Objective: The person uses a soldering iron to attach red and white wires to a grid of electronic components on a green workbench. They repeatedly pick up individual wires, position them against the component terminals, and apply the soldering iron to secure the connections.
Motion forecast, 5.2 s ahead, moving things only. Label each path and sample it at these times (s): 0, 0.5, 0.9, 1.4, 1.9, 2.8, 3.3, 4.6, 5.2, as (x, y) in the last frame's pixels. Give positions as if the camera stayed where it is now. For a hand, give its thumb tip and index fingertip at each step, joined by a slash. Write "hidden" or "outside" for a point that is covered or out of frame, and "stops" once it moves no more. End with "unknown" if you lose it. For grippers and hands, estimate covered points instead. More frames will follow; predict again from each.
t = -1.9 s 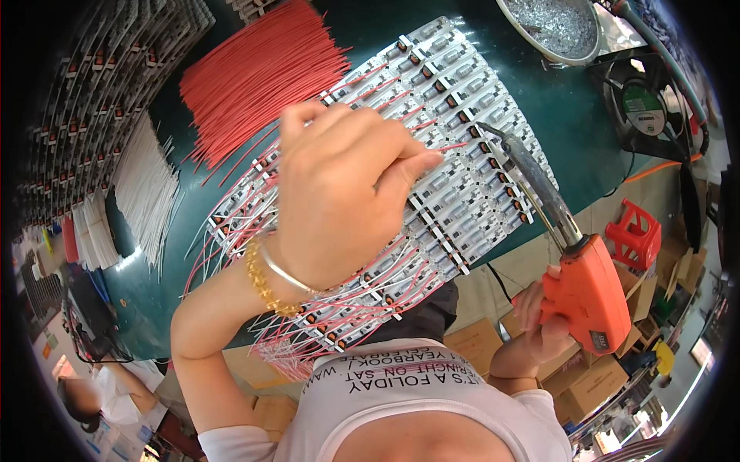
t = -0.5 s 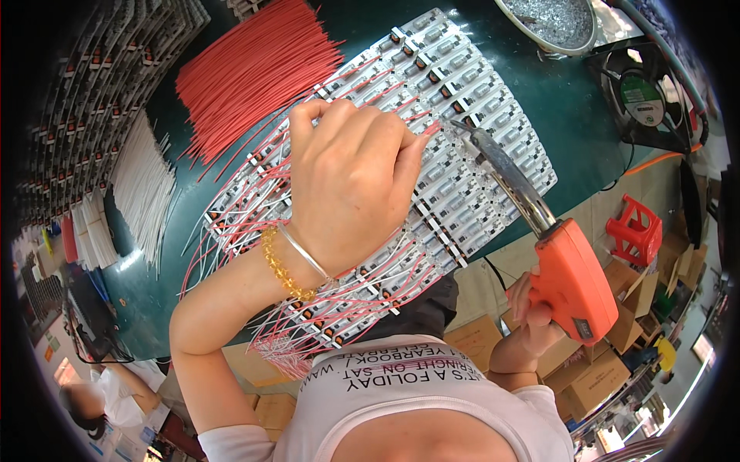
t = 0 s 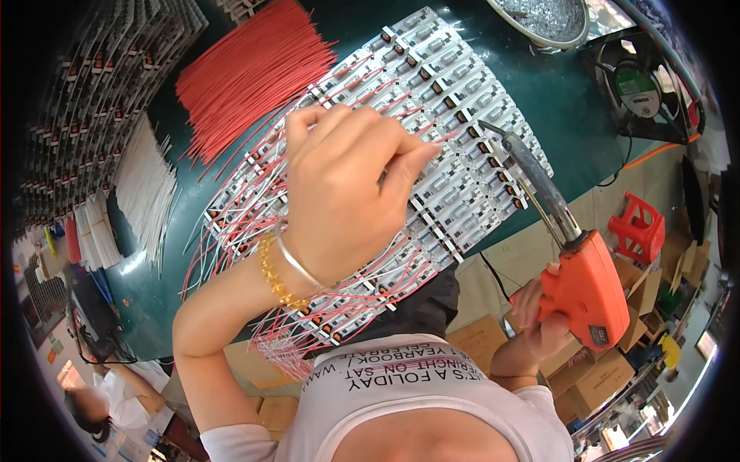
orange soldering gun: (584, 266) (563, 264) (569, 268) (568, 278) (569, 279) (589, 282) (581, 303) (579, 298) (567, 297)
small bunch of red wires: (437, 142) (435, 144) (436, 142) (442, 160) hidden hidden hidden hidden hidden
small bunch of red wires: hidden hidden hidden hidden hidden (266, 57) (463, 167) (452, 146) (458, 191)
left hand: (415, 147)/(404, 160) (420, 152)/(407, 164) (420, 152)/(409, 162) (425, 171)/(423, 170) unknown
right hand: (559, 328)/(548, 253) (540, 325)/(534, 268) (545, 330)/(542, 258) (542, 333)/(537, 267) (546, 334)/(541, 267) (563, 336)/(558, 264) (555, 353)/(546, 281) (556, 349)/(547, 276) (541, 347)/(535, 289)

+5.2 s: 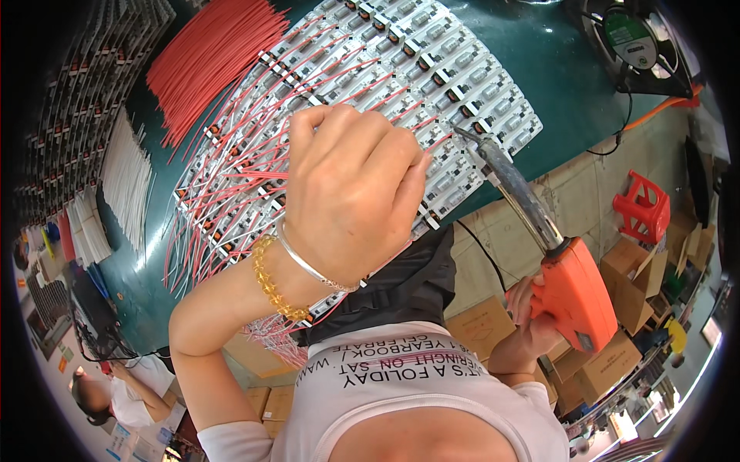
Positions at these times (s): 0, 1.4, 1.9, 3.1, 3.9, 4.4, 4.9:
orange soldering gun: (571, 273) (583, 286) (570, 280) (577, 282) (584, 290) (564, 291) (564, 299)
small bunch of red wires: (431, 148) (455, 154) (453, 150) (440, 189) (466, 175) (465, 167) (467, 169)
left hand: (410, 157)/(406, 167) (440, 160)/(442, 168) (430, 156)/(434, 161) (438, 166)/(452, 155) (444, 179)/(445, 175) stops
right hand: (542, 331)/(535, 265) (558, 343)/(545, 270) (538, 335)/(532, 280) (549, 339)/(543, 261) (557, 345)/(552, 265) (541, 337)/(519, 324) (534, 337)/(515, 327)

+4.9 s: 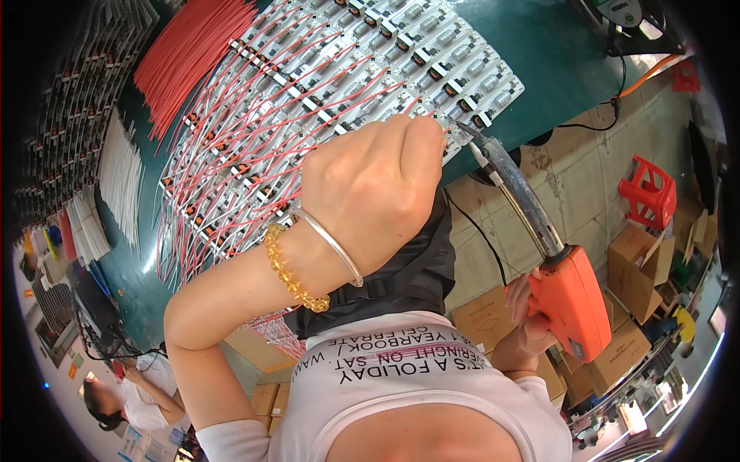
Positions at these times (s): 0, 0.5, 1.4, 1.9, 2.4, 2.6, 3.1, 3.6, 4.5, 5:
orange soldering gun: (567, 280) (577, 280) (579, 283) (563, 280) (565, 284) (566, 281) (662, 249) hidden (564, 24) (509, 14)
small bunch of red wires: (444, 136) (426, 140) (455, 144) (454, 146) (453, 146) (454, 146) hidden hidden hidden hidden
small bunch of white wires: hidden hidden hidden hidden hidden hidden hidden hidden (218, 40) (246, 25)
left hand: (424, 147)/(421, 146) (405, 157)/(425, 143) (422, 147)/(446, 130) (431, 158)/(435, 154) (430, 158)/(434, 154) (432, 157)/(436, 153) (437, 172)/(439, 159) (139, 191)/(125, 180) (213, 58)/(210, 67) unknown
right hand: (534, 322)/(515, 312) (547, 336)/(541, 251) (551, 337)/(541, 257) (538, 317)/(518, 305) (541, 327)/(520, 314) (541, 327)/(524, 299) (623, 289)/(615, 213) (669, 63)/(667, 66) (582, 135)/(504, 50) (513, 78)/(497, 61)

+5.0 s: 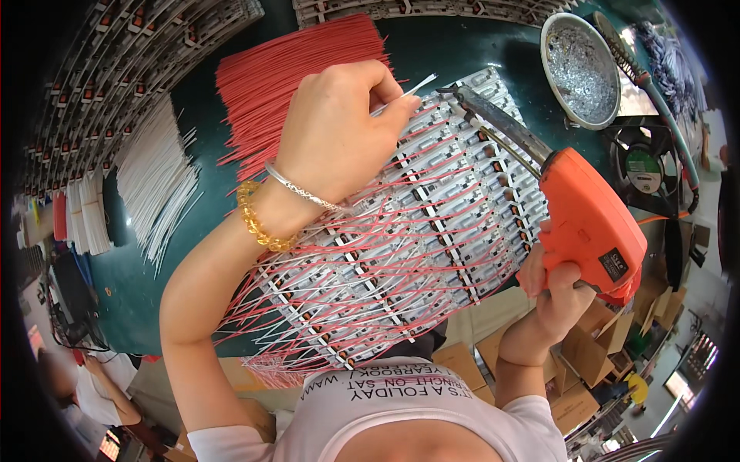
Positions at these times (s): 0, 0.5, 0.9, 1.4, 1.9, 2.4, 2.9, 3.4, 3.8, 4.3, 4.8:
orange soldering gun: (582, 202) (590, 207) (600, 222) (585, 221) (586, 230) (590, 248) (581, 241) (593, 260) (576, 256) (575, 261) (585, 276)
small bunch of white wires: (389, 103) (405, 96) (428, 78) (425, 109) (424, 107) (434, 117) (436, 122) (458, 133) (450, 137) (448, 138) (463, 154)
right hand: (574, 264)/(553, 216) (576, 266)/(558, 212) (586, 281)/(565, 220) (571, 284)/(551, 234) (565, 292)/(562, 234) (573, 311)/(561, 244) (557, 299)/(555, 252) (572, 320)/(560, 252) (556, 313)/(546, 264) (550, 321)/(550, 261) (564, 336)/(554, 268)

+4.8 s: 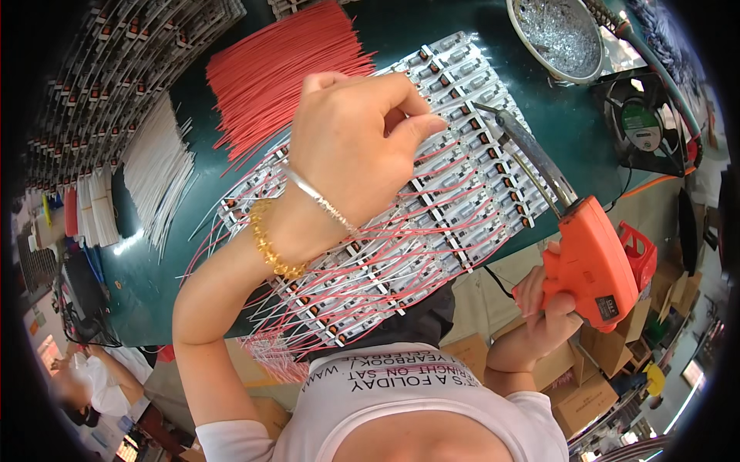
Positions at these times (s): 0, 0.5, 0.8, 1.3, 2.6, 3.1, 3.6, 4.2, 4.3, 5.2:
orange soldering gun: (589, 240) (569, 239) (578, 245) (588, 253) (577, 271) (570, 271) (593, 280) (601, 284) (601, 282) (569, 280)
small bunch of white wires: (436, 114) (433, 117) (431, 117) (430, 110) (455, 148) (456, 147) hidden hidden hidden hidden
small bunch of white wires: hidden hidden hidden hidden hidden hidden hidden (153, 142) (150, 136) (463, 160)
left hand: (428, 125)/(415, 122) (431, 126)/(413, 135) (430, 125)/(412, 134) (428, 123)/(413, 122) (447, 152)/(433, 152) (447, 155)/(431, 152) (383, 125)/(374, 116) (153, 145)/(149, 142) (157, 137)/(156, 136) (455, 166)/(448, 171)
right hand: (569, 307)/(555, 236) (542, 300)/(541, 249) (557, 303)/(550, 245) (565, 306)/(556, 250) (556, 325)/(547, 261) (539, 324)/(543, 268) (561, 337)/(560, 261) (572, 334)/(568, 263) (573, 333)/(567, 265) (542, 329)/(540, 276)

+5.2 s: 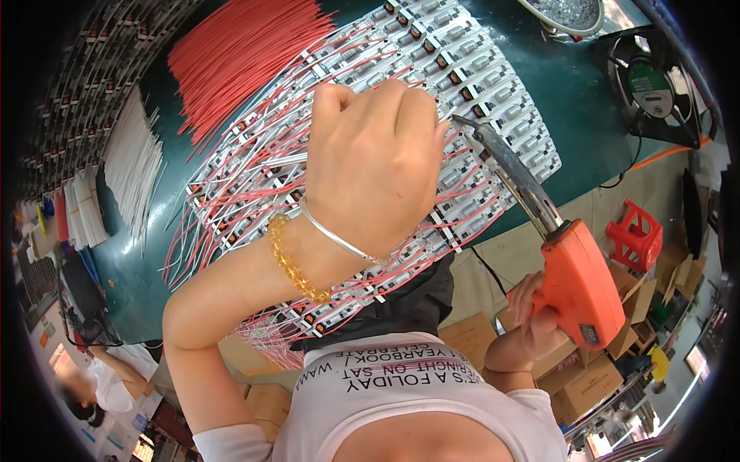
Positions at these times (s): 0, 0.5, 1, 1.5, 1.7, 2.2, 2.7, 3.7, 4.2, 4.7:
orange soldering gun: (576, 261) (580, 272) (582, 281) (577, 283) (583, 284) (581, 290) (579, 293) (570, 295) (579, 308) (573, 306)
small bunch of white wires: (444, 120) (443, 118) (452, 133) (452, 136) (452, 136) (463, 153) (464, 155) (471, 168) (475, 170) (484, 185)
left hand: (436, 128)/(425, 134) (436, 129)/(425, 134) (443, 144)/(431, 160) (443, 145)/(432, 161) (443, 145)/(431, 160) (453, 161)/(442, 173) (455, 162)/(443, 174) (461, 175)/(452, 180) (459, 174)/(452, 180) (463, 189)/(464, 193)
right hand: (545, 318)/(544, 255) (550, 331)/(548, 251) (556, 340)/(550, 270) (547, 342)/(546, 267) (551, 344)/(549, 263) (558, 347)/(552, 276) (543, 349)/(549, 281) (532, 355)/(536, 301) (549, 363)/(545, 294) (546, 359)/(543, 296)

